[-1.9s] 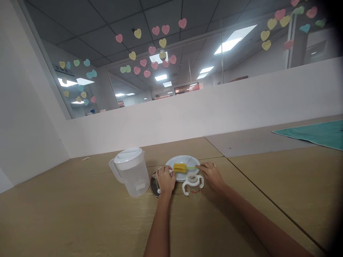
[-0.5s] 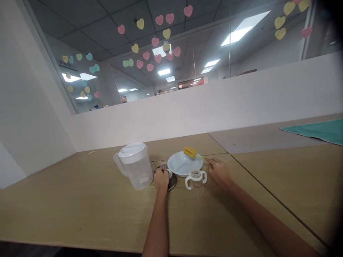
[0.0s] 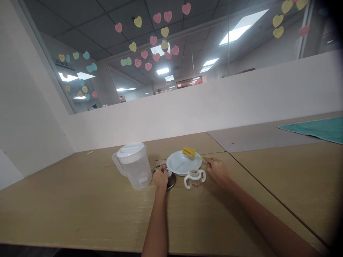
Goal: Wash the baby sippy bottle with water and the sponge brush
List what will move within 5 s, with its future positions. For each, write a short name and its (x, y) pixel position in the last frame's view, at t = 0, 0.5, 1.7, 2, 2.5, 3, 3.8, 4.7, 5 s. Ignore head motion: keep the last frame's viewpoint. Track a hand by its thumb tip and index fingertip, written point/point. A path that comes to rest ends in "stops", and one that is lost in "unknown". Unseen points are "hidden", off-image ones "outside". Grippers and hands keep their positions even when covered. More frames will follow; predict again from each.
white bottle lid with spout: (167, 172) (167, 171) (166, 170) (166, 169) (164, 168) (164, 167) stops
left hand: (164, 171)/(165, 170) (165, 170)/(165, 172) (163, 166)/(163, 168) (163, 166)/(163, 168) (161, 165)/(161, 166) (161, 162)/(160, 163) (161, 162)/(162, 161) (160, 163)/(162, 158) (161, 161)/(156, 159)

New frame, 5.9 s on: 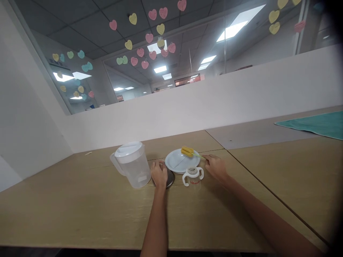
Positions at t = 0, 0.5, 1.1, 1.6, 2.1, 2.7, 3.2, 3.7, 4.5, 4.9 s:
yellow sponge brush with green handle: (197, 156) (196, 157) (197, 156) (198, 155) (198, 149) (190, 158) (192, 160) (194, 160) (200, 162) (196, 169)
clear baby bottle with white handles: (193, 177) (193, 177) (193, 177) (197, 174) (191, 169) (166, 162) (170, 162) (169, 160) (195, 172) (199, 178)
white bottle lid with spout: (162, 167) (163, 171) (164, 173) (163, 175) stops
left hand: (162, 164)/(163, 162) (160, 167)/(162, 165) (160, 169)/(164, 168) (197, 175)/(197, 168) (197, 172)/(185, 160) (173, 162)/(169, 159) (179, 166)/(183, 165) (178, 165)/(182, 163) (202, 179)/(193, 172) (204, 186)/(197, 181)
right hand: (209, 160)/(202, 156) (208, 161)/(202, 157) (208, 160)/(202, 157) (209, 160)/(203, 156) (210, 157)/(204, 152) (207, 161)/(201, 159) (205, 163)/(199, 161) (208, 160)/(203, 160) (208, 168)/(210, 168) (204, 168)/(207, 170)

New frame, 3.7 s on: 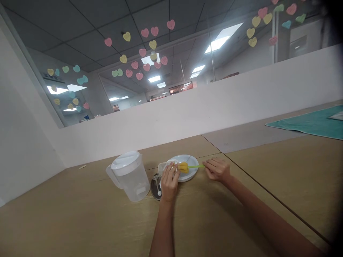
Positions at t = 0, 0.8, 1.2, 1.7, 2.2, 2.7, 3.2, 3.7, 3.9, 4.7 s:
yellow sponge brush with green handle: (192, 167) (199, 168) (195, 176) (197, 178) (202, 180) stops
clear baby bottle with white handles: (168, 168) (194, 179) (199, 186) (187, 185) (189, 188) stops
thin wire straw brush: (179, 169) (179, 169) (179, 169) (179, 169) (179, 169) (176, 173) (179, 161) (164, 161) (164, 164) (165, 170)
weighted bottle straw with round connector: (158, 187) (158, 187) (158, 187) (158, 187) (158, 182) (159, 176) (159, 171) (169, 175) (170, 174) (172, 173)
left hand: (178, 173)/(181, 171) (203, 186)/(193, 179) (205, 194)/(197, 188) (195, 188)/(184, 173) (157, 177)/(157, 180) (162, 181)/(162, 185) (158, 177)/(160, 173) (170, 173)/(169, 170) (172, 173)/(172, 171) (172, 174)/(175, 175)
right hand: (207, 165)/(202, 165) (208, 173)/(210, 173) (204, 174)/(207, 176) (203, 174)/(207, 175) (206, 165)/(210, 173) (181, 165)/(179, 166) (183, 159)/(180, 159) (168, 161)/(165, 160) (168, 165)/(166, 166) (173, 166)/(170, 172)

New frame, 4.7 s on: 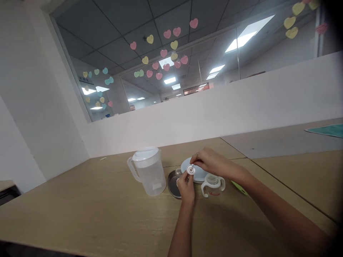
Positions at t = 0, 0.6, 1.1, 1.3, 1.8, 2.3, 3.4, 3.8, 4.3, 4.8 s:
thin wire straw brush: (195, 161) hidden hidden hidden hidden hidden (200, 147) (203, 165) (201, 165) (199, 166)
weighted bottle straw with round connector: (191, 171) (193, 174) (194, 173) (191, 172) (190, 171) (191, 170) (191, 173) (190, 174) (191, 171) (207, 169)
left hand: (192, 171)/(195, 174) (194, 173)/(196, 171) (195, 173)/(197, 173) (192, 172)/(195, 172) (192, 171)/(194, 171) (193, 172)/(195, 171) (193, 173)/(194, 172) (193, 174)/(195, 173) (193, 174)/(196, 173) (177, 179)/(180, 177)
right hand: (197, 162)/(192, 168) (197, 171)/(193, 174) (189, 164)/(200, 174) (191, 169)/(199, 176) (194, 168)/(198, 173) (193, 167)/(193, 170) (215, 131)/(213, 133) (213, 153)/(210, 150) (193, 175)/(190, 173) (210, 170)/(207, 171)

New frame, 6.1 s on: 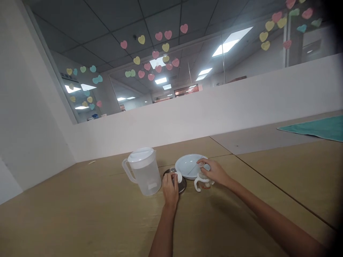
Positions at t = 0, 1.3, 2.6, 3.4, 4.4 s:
white bottle lid with spout: (177, 176) (193, 169) (201, 171) stops
left hand: (175, 175)/(176, 175) (192, 162)/(191, 170) (203, 178)/(198, 167) (207, 181)/(200, 169) (206, 181)/(199, 167)
right hand: (203, 167)/(197, 164) (195, 178)/(193, 169) (203, 175)/(202, 170) (208, 170)/(207, 171) (206, 175)/(205, 169)

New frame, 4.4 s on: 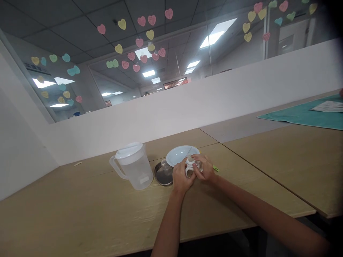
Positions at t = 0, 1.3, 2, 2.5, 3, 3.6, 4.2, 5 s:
right hand: (194, 165)/(193, 159) (195, 161)/(194, 160) (198, 157)/(195, 157) (197, 156)/(192, 157) (201, 158)/(196, 163) (195, 161)/(190, 153) (188, 161)/(191, 160) (204, 147)/(199, 150)

